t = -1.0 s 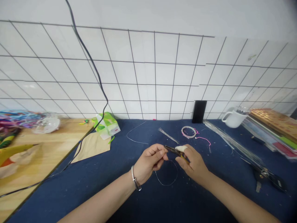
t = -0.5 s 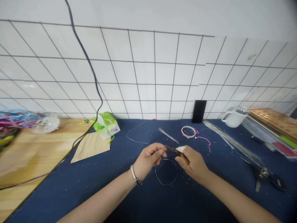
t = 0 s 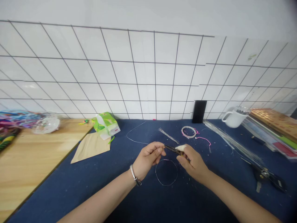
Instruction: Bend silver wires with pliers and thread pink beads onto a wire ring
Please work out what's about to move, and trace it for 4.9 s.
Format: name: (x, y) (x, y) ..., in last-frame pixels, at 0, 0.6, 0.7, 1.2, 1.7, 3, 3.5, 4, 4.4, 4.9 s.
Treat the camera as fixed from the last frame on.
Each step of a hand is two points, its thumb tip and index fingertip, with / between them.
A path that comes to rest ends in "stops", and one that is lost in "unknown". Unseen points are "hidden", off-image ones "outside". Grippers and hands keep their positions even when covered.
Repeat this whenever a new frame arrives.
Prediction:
pliers with yellow and black handles: (177, 152) (177, 153) (177, 152) (178, 151) (177, 152) (175, 154) (176, 151) (178, 157) (179, 159) (178, 154)
straight piece of silver wire: (161, 152) (162, 154) (162, 154) (155, 171) (155, 170) (157, 179) (159, 176) (164, 156) (161, 154) (146, 143)
left hand: (162, 149)/(165, 147) (164, 150)/(165, 150) (164, 150)/(166, 150) (165, 151)/(166, 152) (166, 151)/(167, 150) (165, 156)/(166, 156) (164, 151)/(163, 153) (156, 143)/(154, 144) (168, 157)/(164, 156) (153, 145)/(151, 146)
right hand: (179, 157)/(177, 151) (179, 157)/(178, 154) (178, 157)/(179, 155) (178, 156)/(180, 154) (179, 156)/(178, 155) (177, 159)/(176, 151) (177, 157)/(178, 148) (177, 164)/(175, 162) (177, 168)/(177, 165) (178, 160)/(178, 149)

